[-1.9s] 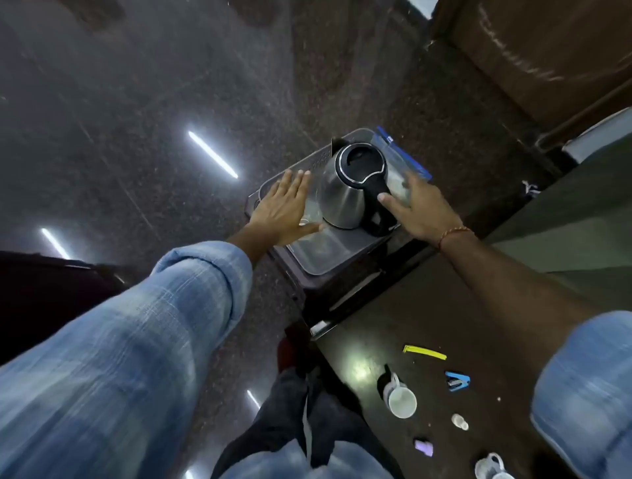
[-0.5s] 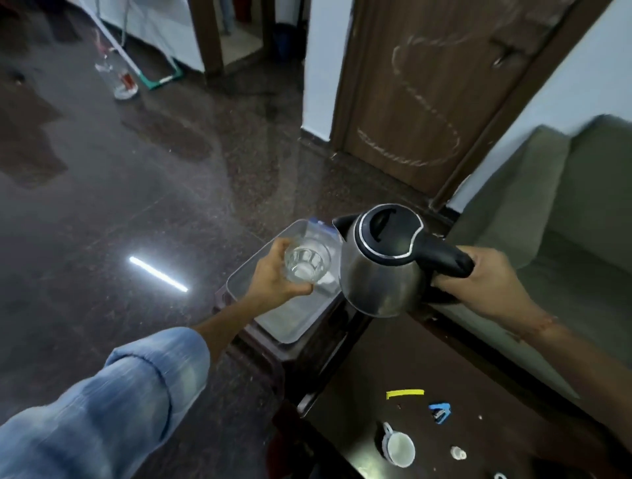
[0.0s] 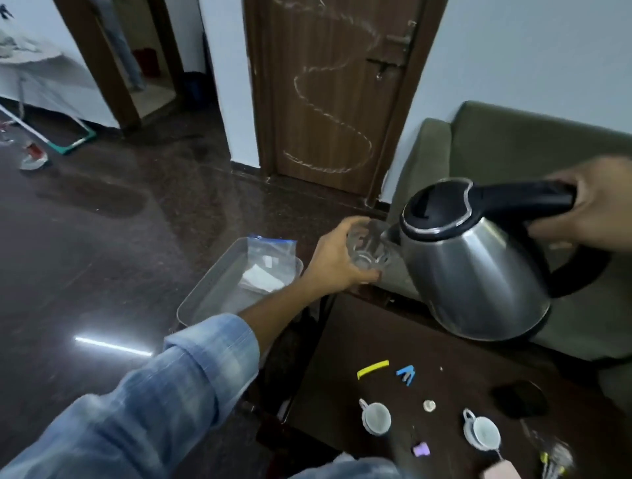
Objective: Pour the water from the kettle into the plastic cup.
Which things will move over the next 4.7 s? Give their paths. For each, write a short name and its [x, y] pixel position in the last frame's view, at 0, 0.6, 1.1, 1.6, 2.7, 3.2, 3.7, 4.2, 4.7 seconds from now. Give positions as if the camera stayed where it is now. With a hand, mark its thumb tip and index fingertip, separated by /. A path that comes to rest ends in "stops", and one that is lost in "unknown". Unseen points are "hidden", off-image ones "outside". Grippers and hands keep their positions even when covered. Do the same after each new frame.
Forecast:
steel electric kettle: [476, 262] hidden hidden hidden hidden hidden hidden [331, 258] [215, 281]
clear plastic cup: [368, 247] hidden hidden hidden hidden hidden hidden [267, 326] [192, 398]

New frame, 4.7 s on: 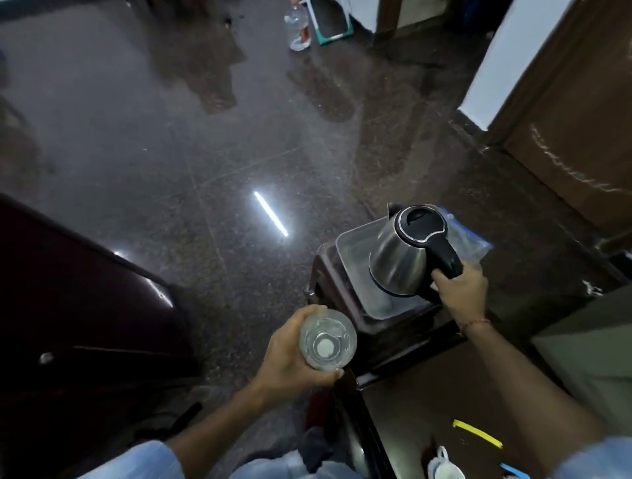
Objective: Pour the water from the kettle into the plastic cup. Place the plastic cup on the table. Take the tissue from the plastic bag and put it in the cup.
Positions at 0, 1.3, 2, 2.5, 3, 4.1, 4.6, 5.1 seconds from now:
steel electric kettle: [410, 252] [388, 245] stops
clear plastic cup: [328, 340] [484, 369] outside outside outside stops
left hand: [341, 372]/[326, 309] [521, 447]/[544, 376] outside outside outside outside [485, 343]/[500, 270] [474, 283]/[471, 218]
right hand: [435, 271]/[447, 281] outside outside outside outside outside [609, 366]/outside [516, 260]/[544, 242]

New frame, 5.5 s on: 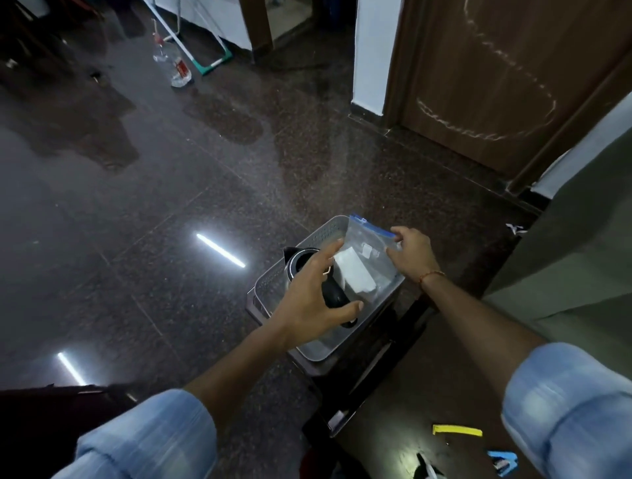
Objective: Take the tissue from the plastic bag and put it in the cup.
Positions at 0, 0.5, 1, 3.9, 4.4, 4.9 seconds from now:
clear plastic bag with blue zip: [367, 257] [366, 259] [420, 231] outside outside outside
white tissue: [354, 270] [354, 270] [405, 238] hidden hidden outside
left hand: [361, 304]/[344, 240] [359, 301]/[339, 247] [388, 261]/[371, 238] outside outside outside
right hand: [388, 251]/[393, 231] [389, 241]/[390, 235] [447, 243]/[446, 236] unknown

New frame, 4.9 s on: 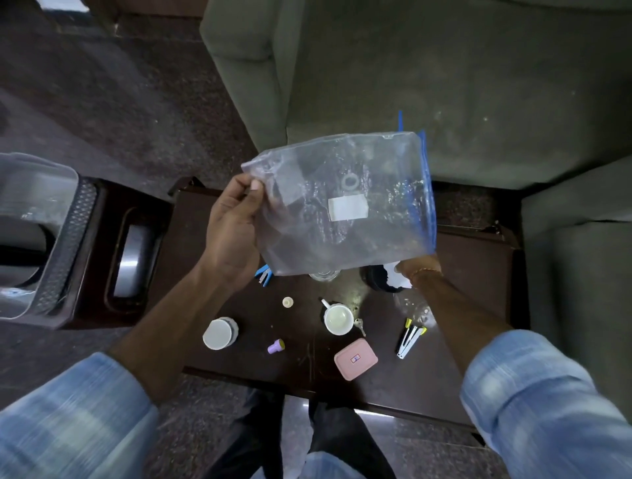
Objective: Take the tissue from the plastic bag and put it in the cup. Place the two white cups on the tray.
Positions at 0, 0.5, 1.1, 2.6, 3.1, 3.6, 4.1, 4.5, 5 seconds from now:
clear plastic bag with blue zip: [343, 203] [325, 192] [190, 132] [268, 192] [461, 231] [495, 291] [456, 301] [443, 297] [443, 297]
left hand: [265, 186]/[274, 189] [221, 172]/[232, 176] outside [108, 164]/[90, 136] [378, 220]/[392, 184] [400, 270]/[410, 256] [385, 275]/[400, 267] [319, 278]/[328, 267] [234, 338]/[237, 305]
right hand: [399, 264]/[411, 250] [382, 263]/[383, 249] [101, 142]/[149, 58] [298, 216]/[332, 130] [513, 259]/[511, 239] [501, 318]/[508, 312] [454, 335]/[451, 339] [438, 322]/[444, 318] [333, 331]/[356, 309]

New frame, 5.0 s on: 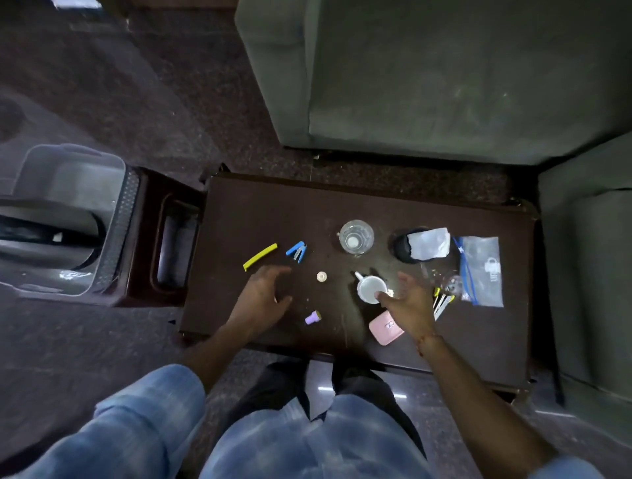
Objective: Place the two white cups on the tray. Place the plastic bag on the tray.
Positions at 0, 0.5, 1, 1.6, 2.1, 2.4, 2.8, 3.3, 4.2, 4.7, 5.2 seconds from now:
small white cup: [260, 303] [259, 303] [241, 306] [129, 308] outside outside outside [5, 167] [65, 162] [53, 169] [35, 180]
small white cup: [371, 288] [365, 285] [346, 289] [246, 274] [59, 242] outside outside [40, 164] [96, 172] stops
left hand: [286, 302]/[286, 273] [273, 323]/[256, 287] [248, 322]/[245, 292] [129, 326]/[142, 289] outside outside outside outside/[13, 167] [47, 172]/[69, 167] [31, 167]/[57, 161] [63, 157]/[98, 156]
right hand: [375, 295]/[393, 275] [358, 297]/[370, 277] [340, 303]/[352, 278] [232, 275]/[253, 262] [39, 249]/[66, 231] outside outside [35, 183]/[45, 151] [99, 185]/[101, 158] [75, 170]/[83, 135] [139, 210]/[170, 166]

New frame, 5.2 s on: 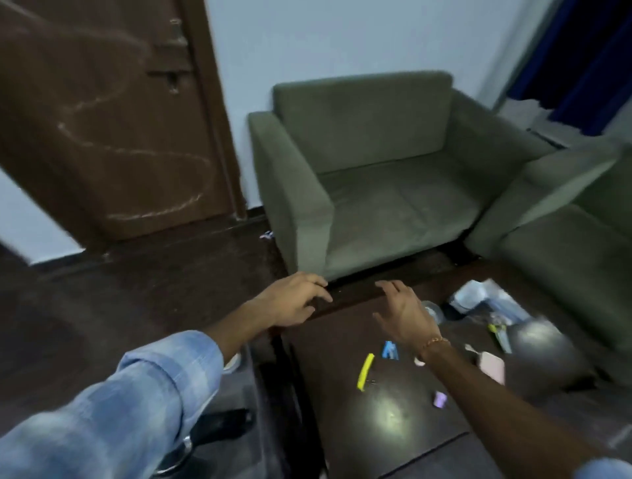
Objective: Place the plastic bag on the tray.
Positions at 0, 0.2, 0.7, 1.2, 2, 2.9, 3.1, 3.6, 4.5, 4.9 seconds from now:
clear plastic bag with blue zip: [508, 304] [508, 304] [508, 304] [508, 304] [500, 296] [592, 279] [563, 289] [447, 319] outside outside
left hand: [317, 307]/[335, 297] [442, 324]/[454, 313] [581, 345]/[589, 335] [563, 304]/[568, 302] [531, 326]/[523, 317] [543, 280]/[539, 275] [512, 288]/[510, 286] [411, 332]/[410, 329] outside outside
right hand: [379, 316]/[383, 282] [500, 334]/[503, 301] outside [611, 311]/[612, 302] [516, 314]/[521, 309] [608, 273]/[598, 269] [581, 278]/[569, 272] [465, 313]/[460, 304] outside [225, 476]/outside

